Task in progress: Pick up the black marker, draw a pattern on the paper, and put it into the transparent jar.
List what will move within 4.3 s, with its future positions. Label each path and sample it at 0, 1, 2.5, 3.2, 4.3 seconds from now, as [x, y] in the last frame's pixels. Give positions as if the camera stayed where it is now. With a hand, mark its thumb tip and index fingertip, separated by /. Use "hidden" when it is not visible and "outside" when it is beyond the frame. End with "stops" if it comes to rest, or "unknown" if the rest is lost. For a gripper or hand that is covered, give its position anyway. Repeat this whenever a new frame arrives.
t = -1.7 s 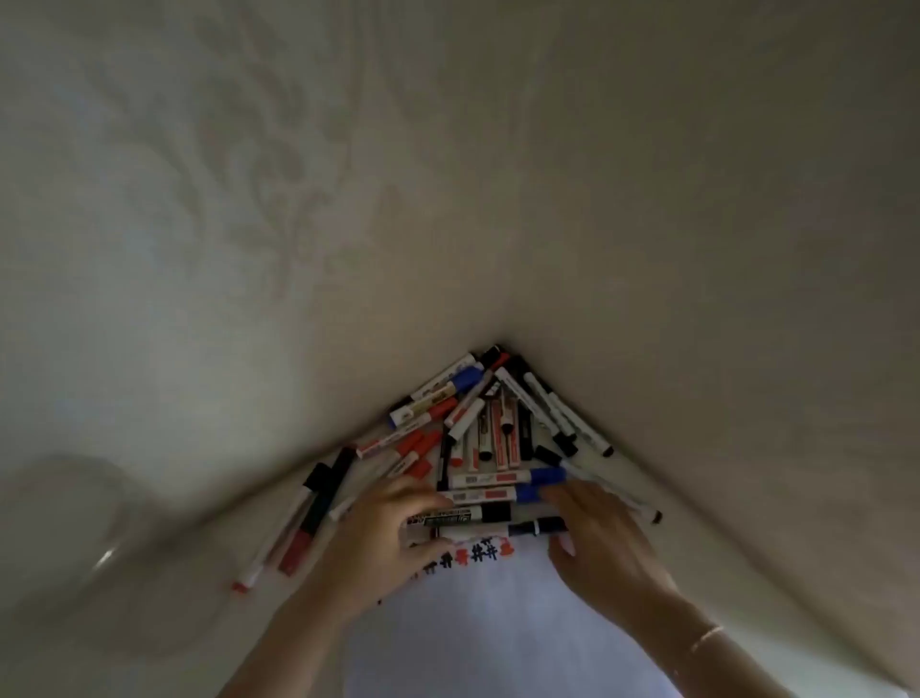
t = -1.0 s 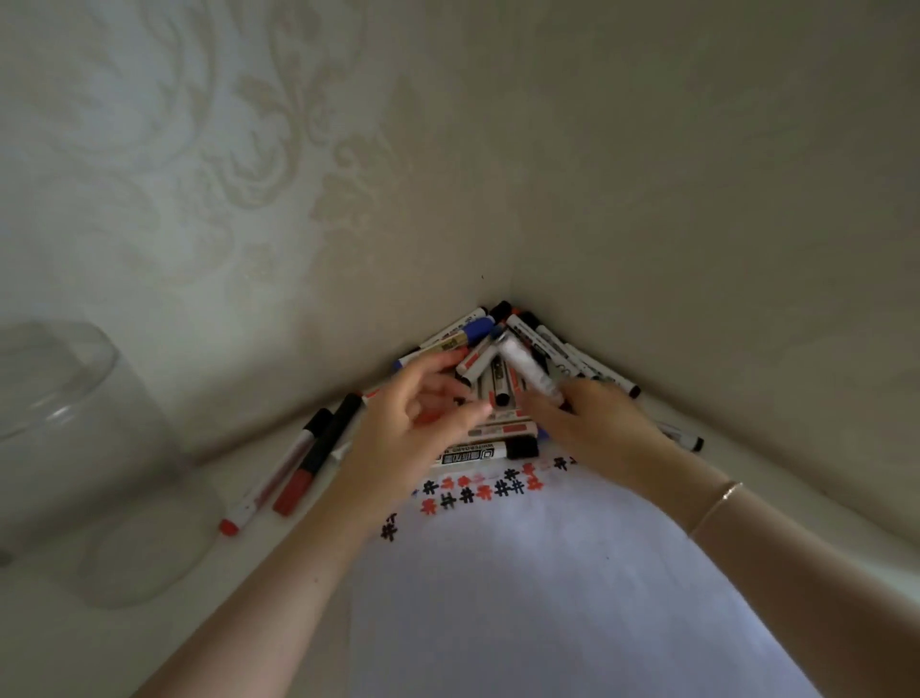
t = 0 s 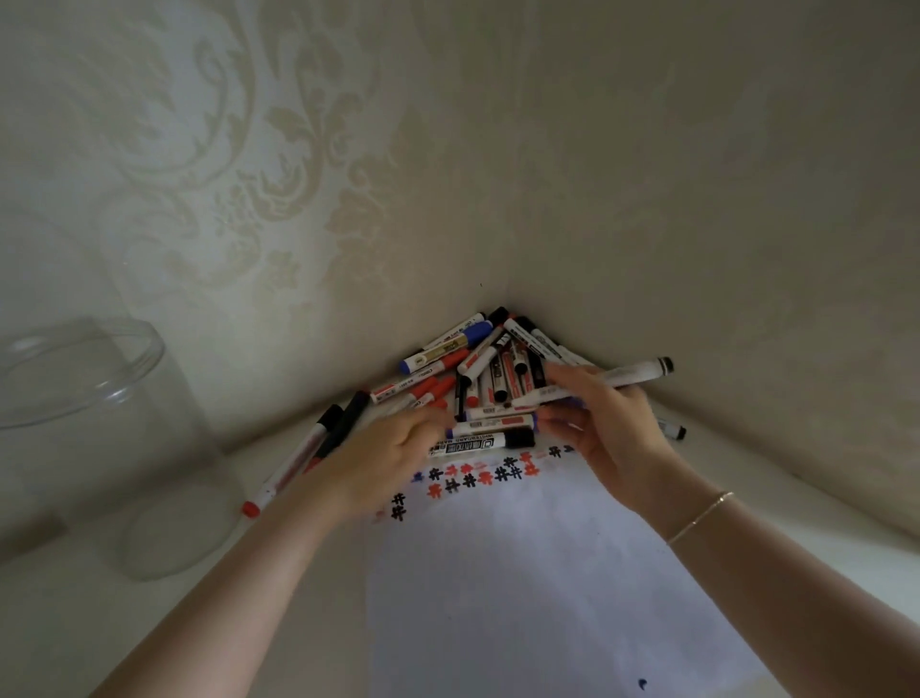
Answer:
white marker with black cap and grip: [592, 381] [505, 440] [507, 442] [523, 439] [466, 444]
left hand: [457, 420]/[474, 424] [445, 558]/[438, 481] [440, 563]/[435, 481] [422, 464]/[393, 450] [418, 458]/[422, 474]
right hand: [545, 370]/[539, 376] [454, 454]/[463, 466] [454, 460]/[471, 474] [458, 416]/[454, 422] [496, 388]/[476, 425]

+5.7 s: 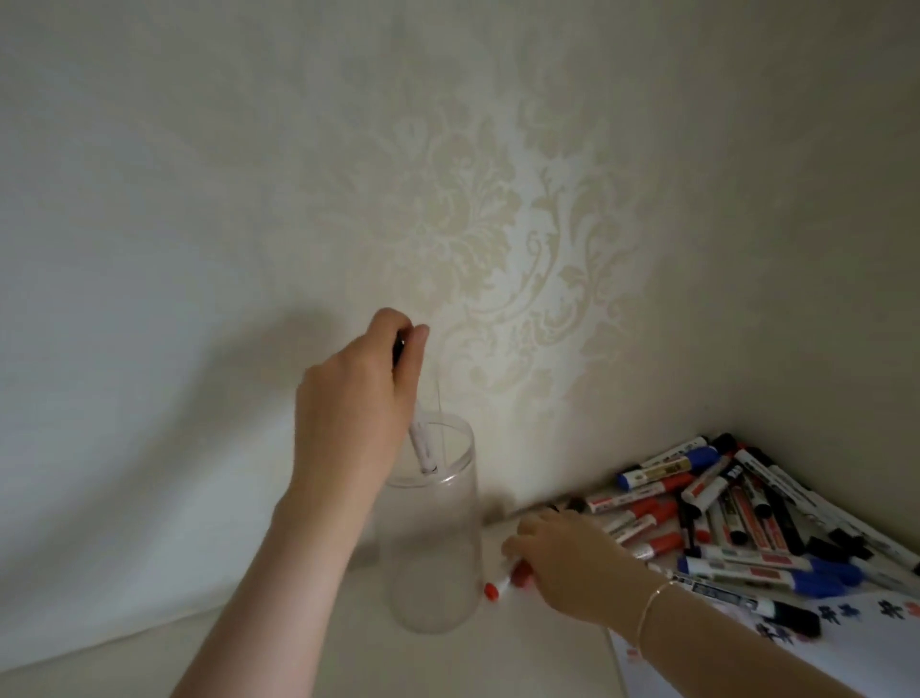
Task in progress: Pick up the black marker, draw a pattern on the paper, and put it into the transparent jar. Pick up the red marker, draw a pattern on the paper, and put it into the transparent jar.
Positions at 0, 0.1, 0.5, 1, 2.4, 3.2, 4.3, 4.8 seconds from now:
white marker with black cap and grip: [411, 410] [427, 432] [454, 512] [422, 535] stops
white marker with red end and black cap: [515, 568] [513, 569] [537, 559] [606, 411] [742, 574] [740, 564] [798, 581] [749, 589]
left hand: [420, 323]/[405, 339] [434, 358]/[418, 377] [455, 473]/[455, 489] [594, 422]/[577, 384] outside/[658, 618] outside/[648, 616] [657, 616]/[641, 566] [652, 607]/[652, 594]
right hand: [528, 557]/[504, 539] [534, 556]/[503, 540] [517, 575]/[503, 549] [599, 400]/[594, 415] [691, 587]/[712, 604] [691, 593]/[713, 614] [703, 544]/[715, 566] [713, 551]/[716, 580]

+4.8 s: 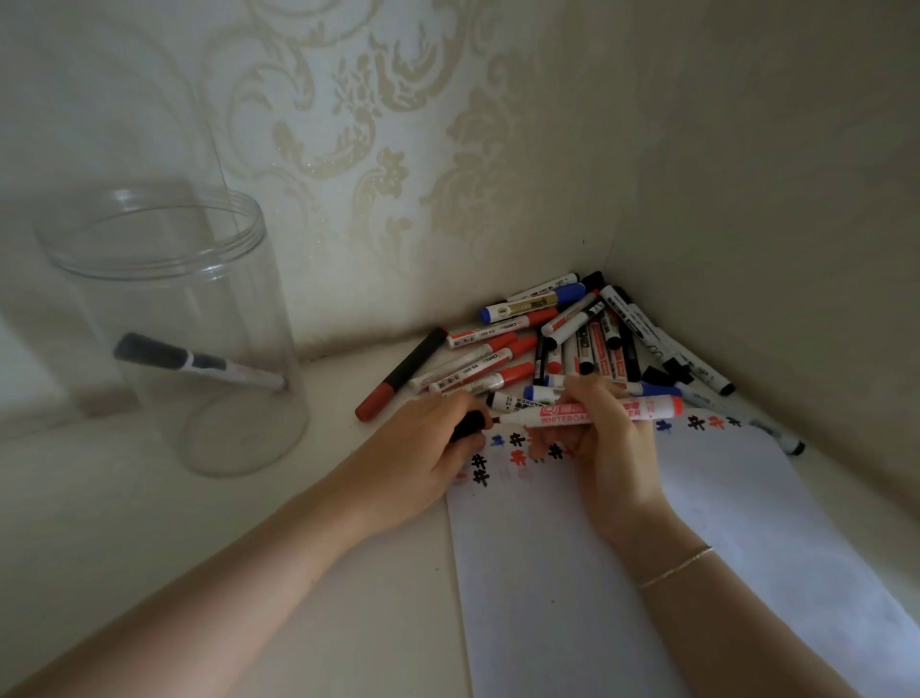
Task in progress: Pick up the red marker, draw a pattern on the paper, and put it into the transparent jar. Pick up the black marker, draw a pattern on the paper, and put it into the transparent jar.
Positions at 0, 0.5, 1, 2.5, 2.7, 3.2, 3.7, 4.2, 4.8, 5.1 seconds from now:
white marker with red end and black cap: [586, 413] [546, 407] [524, 416] [234, 354] stops
black marker with red cap: [401, 374] [401, 374] [401, 374] [370, 288] [405, 283] [535, 300] [594, 357] [606, 382] [620, 399] [603, 400]
left hand: [490, 435]/[494, 423] [507, 437]/[512, 434] [500, 420]/[495, 437] [224, 164]/[200, 185] [382, 248]/[389, 216] [492, 344]/[500, 320] [561, 407]/[572, 411] [466, 413]/[490, 402] [551, 516]/[518, 448] [552, 518]/[527, 439]
right hand: [560, 379]/[558, 406] [565, 358]/[550, 408] [556, 389]/[555, 417] [371, 296]/[352, 287] [415, 298]/[388, 304] [447, 292]/[465, 316] [524, 360]/[545, 380] [576, 366]/[566, 360] [551, 391]/[570, 411] [551, 408]/[569, 421]

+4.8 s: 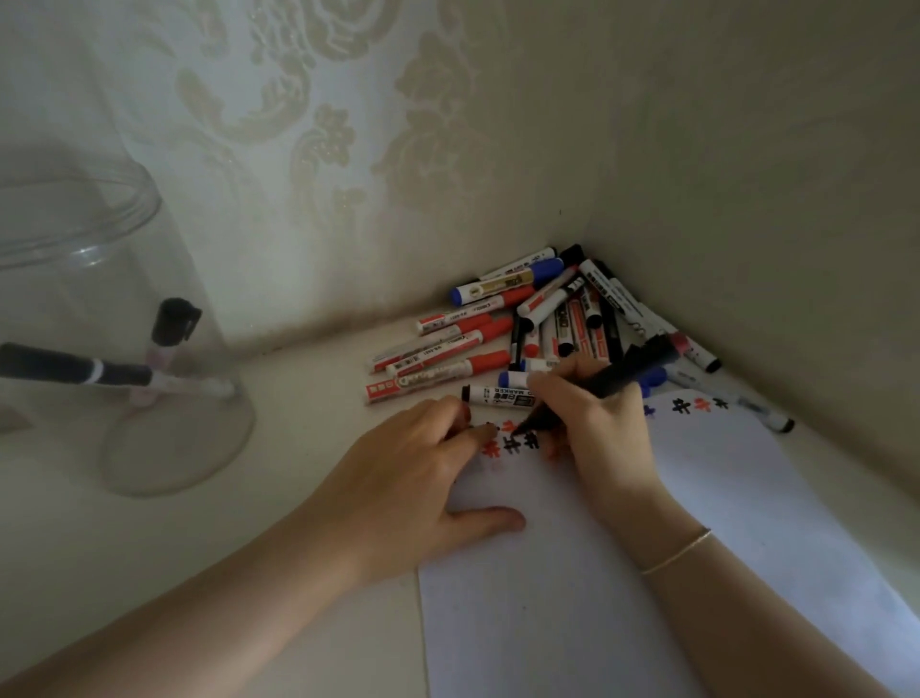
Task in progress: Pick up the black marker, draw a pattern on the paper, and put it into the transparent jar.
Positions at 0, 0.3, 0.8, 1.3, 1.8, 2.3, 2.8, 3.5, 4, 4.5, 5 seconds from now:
black marker with red cap: [601, 384] [584, 386] [584, 387] [585, 387] [584, 387] [599, 382] [585, 392] [552, 396] [509, 410] [499, 405] hidden
left hand: [528, 516]/[494, 440] [528, 518]/[503, 430] [530, 518]/[503, 421] [531, 520]/[507, 411] [530, 518]/[505, 412] [533, 521]/[507, 415] [454, 409]/[446, 403] [480, 419]/[489, 400] [465, 371]/[451, 431] [423, 357]/[427, 419] unknown
right hand: [527, 377]/[548, 399] [528, 396]/[548, 409] [530, 396]/[557, 414] [530, 397]/[556, 415] [530, 397]/[548, 414] [530, 381]/[558, 403] [552, 364]/[554, 380] [527, 366]/[525, 383] [517, 359]/[526, 408] [496, 357]/[506, 415] [326, 92]/[340, 188]

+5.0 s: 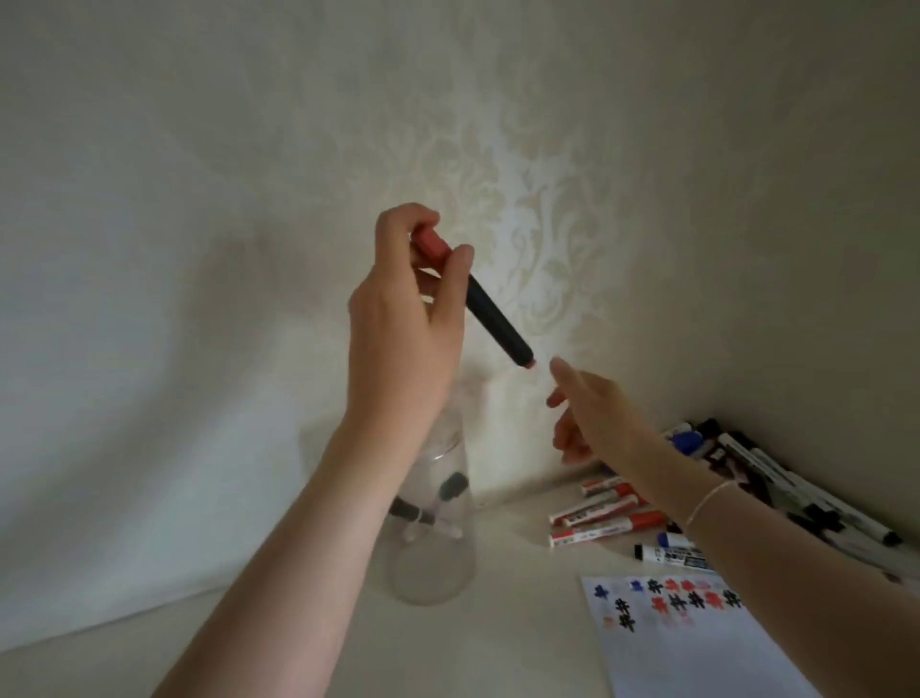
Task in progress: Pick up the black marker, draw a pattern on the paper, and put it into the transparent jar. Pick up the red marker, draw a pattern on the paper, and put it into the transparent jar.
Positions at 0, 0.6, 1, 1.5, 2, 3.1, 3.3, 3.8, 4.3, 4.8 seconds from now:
black marker with red cap: [474, 298] [438, 470] [444, 476] [451, 483] stops
white marker with red cap: [608, 528] [614, 526] [567, 477] [693, 470] [742, 493] [774, 541] [764, 549] [754, 550] [754, 551] [762, 548]
left hand: [468, 243]/[447, 220] [429, 433]/[436, 443] [513, 351]/[516, 356] [674, 509]/[696, 508] [716, 531]/[724, 563] [705, 682]/[690, 580] [707, 687]/[687, 572] [705, 685]/[685, 568] [707, 690]/[687, 567] [696, 645]/[681, 575]
right hand: [545, 367]/[547, 408] [579, 523]/[559, 496] [554, 472]/[549, 464] [632, 468]/[656, 479] [688, 490]/[695, 507] [696, 534]/[719, 553] [710, 553]/[737, 575] [710, 560]/[744, 579] [704, 559]/[726, 582] [707, 556]/[732, 574]

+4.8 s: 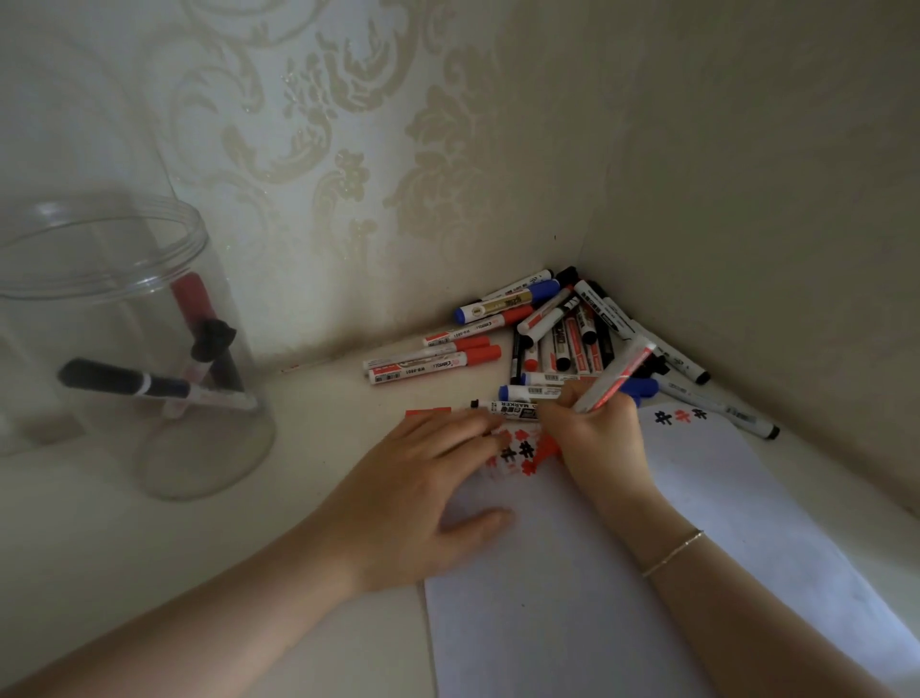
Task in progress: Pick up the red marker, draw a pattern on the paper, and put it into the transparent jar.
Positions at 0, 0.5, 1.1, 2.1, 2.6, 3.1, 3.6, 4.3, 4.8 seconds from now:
white marker with red cap: [598, 396] [573, 399] [537, 416] [487, 420] outside [150, 274] [156, 312] [165, 363] [165, 363]
white marker with red cap: [427, 353] [427, 353] [427, 353] [427, 353] [434, 351] [416, 352] [413, 182] [614, 285] [622, 366]
left hand: [517, 503]/[513, 430] [461, 427]/[452, 416] [489, 443]/[503, 418] [475, 400]/[450, 421] outside [131, 277]/[140, 283] [397, 233]/[343, 268] [435, 382]/[446, 371] [495, 441]/[498, 416]
right hand: [543, 407]/[564, 424] [551, 376]/[547, 393] [516, 390]/[523, 413] [483, 376]/[505, 431] [391, 352]/[378, 328] [368, 344]/[363, 329] [447, 116]/[449, 117] [571, 244]/[566, 277] [557, 372]/[571, 377]

